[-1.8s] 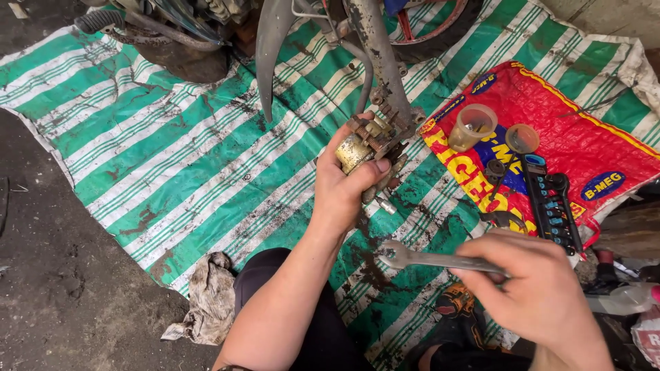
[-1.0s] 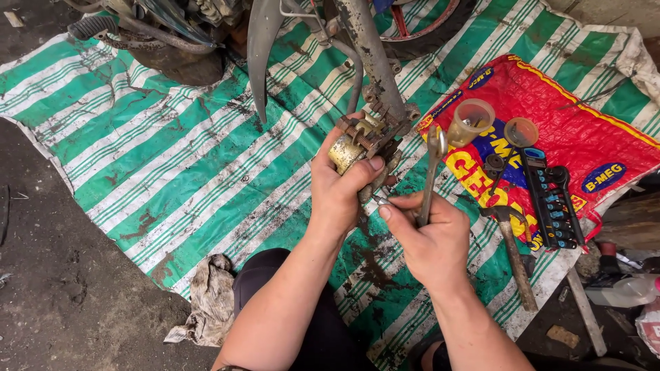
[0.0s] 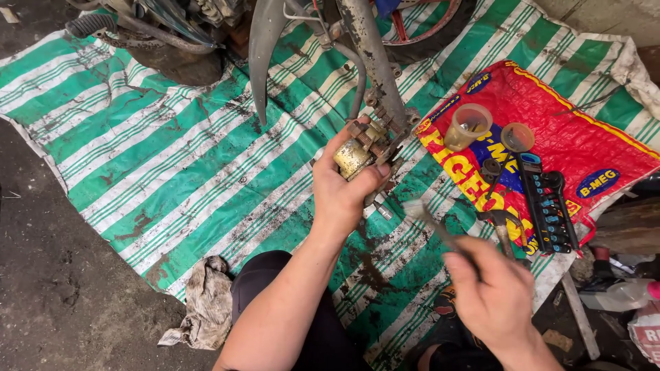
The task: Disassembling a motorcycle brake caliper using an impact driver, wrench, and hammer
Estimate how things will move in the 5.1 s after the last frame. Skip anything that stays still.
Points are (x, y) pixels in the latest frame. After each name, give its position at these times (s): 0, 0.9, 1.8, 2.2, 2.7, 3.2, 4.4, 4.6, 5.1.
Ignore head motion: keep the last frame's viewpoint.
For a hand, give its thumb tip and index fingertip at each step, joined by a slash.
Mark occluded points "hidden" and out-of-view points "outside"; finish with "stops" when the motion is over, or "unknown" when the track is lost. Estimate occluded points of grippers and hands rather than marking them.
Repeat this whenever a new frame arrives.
gold brake caliper: (362, 153) (355, 153) (362, 149) (362, 149) (363, 148) (368, 150) (329, 147) (327, 149) (369, 155)
silver open-end wrench: (445, 237) (475, 190) (510, 228) (510, 234) (518, 242) (525, 245) (460, 217) (456, 216) (473, 199)
silver hex bit socket: (383, 210) (412, 214) (430, 253) (430, 256) (428, 261) (433, 260) (404, 240) (401, 239) (435, 207)
left hand: (379, 174)/(365, 122) (376, 166)/(358, 121) (378, 169)/(364, 117) (378, 171)/(363, 118) (381, 171)/(365, 117) (387, 176)/(367, 122) (300, 149)/(324, 112) (299, 149)/(328, 114) (389, 175)/(364, 130)
right hand: (451, 257)/(454, 243) (422, 225)/(427, 214) (426, 272)/(447, 253) (423, 278)/(448, 259) (420, 282)/(449, 272) (427, 279)/(454, 274) (405, 255)/(414, 237) (403, 253)/(409, 234) (433, 215)/(443, 207)

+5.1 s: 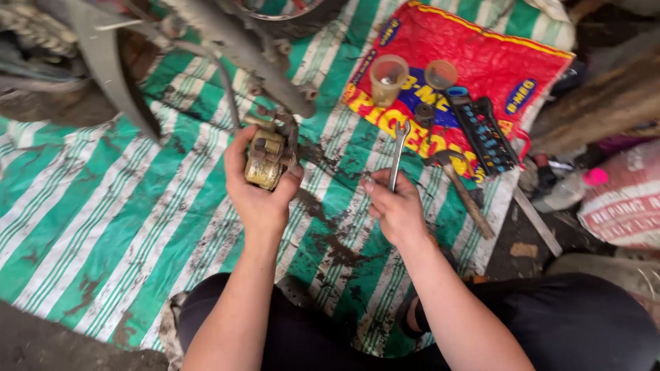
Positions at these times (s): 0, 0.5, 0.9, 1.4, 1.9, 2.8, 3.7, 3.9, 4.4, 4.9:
gold brake caliper: (268, 155) (271, 155) (260, 148) (248, 133) stops
silver open-end wrench: (396, 160) (446, 150) (411, 174) (444, 153) (483, 94) (447, 144) (454, 151) stops
silver hex bit socket: (366, 178) (423, 157) (385, 181) (399, 184) (418, 182) (485, 141) (458, 213) (458, 213) (439, 205) (456, 211)
left hand: (298, 168)/(254, 130) (304, 159)/(260, 134) (289, 153)/(252, 135) (383, 212)/(382, 186) (411, 172)/(412, 161) (481, 145)/(489, 133) (444, 228)/(433, 205) (445, 224)/(431, 212) (430, 209)/(421, 203) (441, 216)/(430, 213)
right hand: (366, 187)/(374, 175) (428, 163)/(428, 158) (394, 184)/(392, 179) (408, 197)/(417, 177) (486, 130)/(468, 133) (460, 151)/(461, 148) (470, 214)/(453, 203) (466, 216)/(451, 206) (448, 208)/(436, 201) (466, 215)/(448, 202)

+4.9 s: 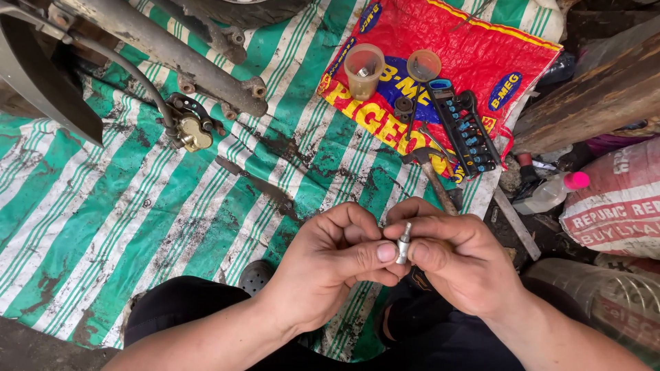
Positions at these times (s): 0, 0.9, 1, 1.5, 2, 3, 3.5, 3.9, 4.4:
silver hex bit socket: (403, 245) (409, 248) (409, 248) (407, 246) (405, 244) (467, 192) hidden hidden hidden
left hand: (385, 250)/(375, 243) (397, 260)/(380, 250) (397, 264)/(379, 251) (401, 269)/(379, 247) (396, 258)/(374, 237) (389, 256)/(384, 226) (363, 263)/(397, 231) (355, 241)/(361, 223) (374, 187)/(361, 139)
right hand: (414, 251)/(393, 235) (419, 258)/(399, 242) (420, 258)/(400, 242) (419, 258)/(398, 243) (413, 253)/(391, 236) (469, 199)/(465, 185) (433, 125)/(428, 123) (423, 147)/(434, 142) (381, 142)/(374, 152)

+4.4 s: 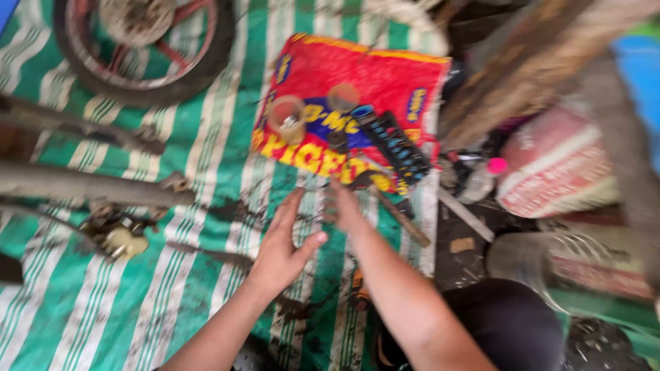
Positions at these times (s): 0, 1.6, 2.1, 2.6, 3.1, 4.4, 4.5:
blue plastic bucket of sockets: hidden outside outside (413, 181) (328, 265) (332, 256) (332, 256)
right hand: (332, 176)/(330, 185) outside unknown

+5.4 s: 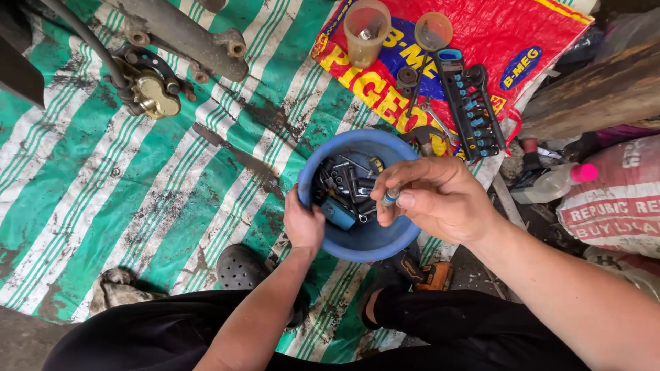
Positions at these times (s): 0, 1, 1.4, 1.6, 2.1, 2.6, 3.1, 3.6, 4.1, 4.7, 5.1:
blue plastic bucket of sockets: (363, 195) (365, 195) (365, 193) (365, 193) (372, 191) (372, 189) (374, 185) (370, 188) stops
blue-banded bit socket: (390, 197) (382, 208) (380, 219) (381, 220) (373, 191) (359, 209) hidden hidden hidden hidden hidden
left hand: (315, 207)/(300, 185) (314, 208)/(298, 186) (313, 207)/(299, 187) (314, 207)/(299, 186) (353, 207)/(335, 178) (357, 207)/(352, 201) (343, 198)/(340, 193) stops
right hand: (402, 199)/(390, 182) (392, 208)/(378, 196) (392, 213)/(371, 209) (394, 215)/(372, 211) (379, 195)/(371, 187) (363, 200)/(359, 198) (415, 170)/(403, 164) (358, 201)/(372, 181) (352, 198)/(364, 189) (333, 197)/(335, 185) (362, 173)/(363, 158)

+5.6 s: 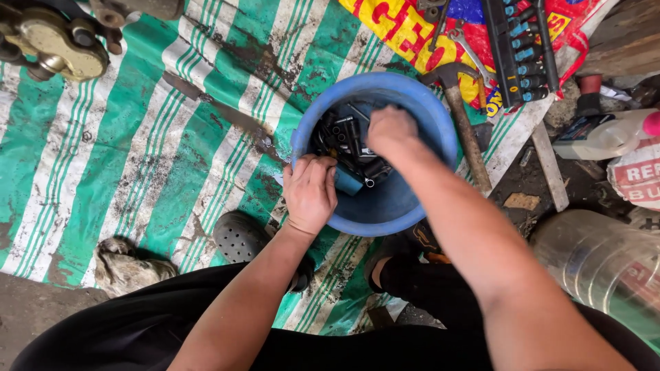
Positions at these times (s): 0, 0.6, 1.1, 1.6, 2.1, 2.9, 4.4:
right hand: (372, 130)/(378, 127) (362, 125)/(372, 106) (388, 140)/(389, 140) (387, 144)/(391, 144) (384, 143)/(387, 146) (360, 137)/(345, 141) (382, 119)/(385, 125)

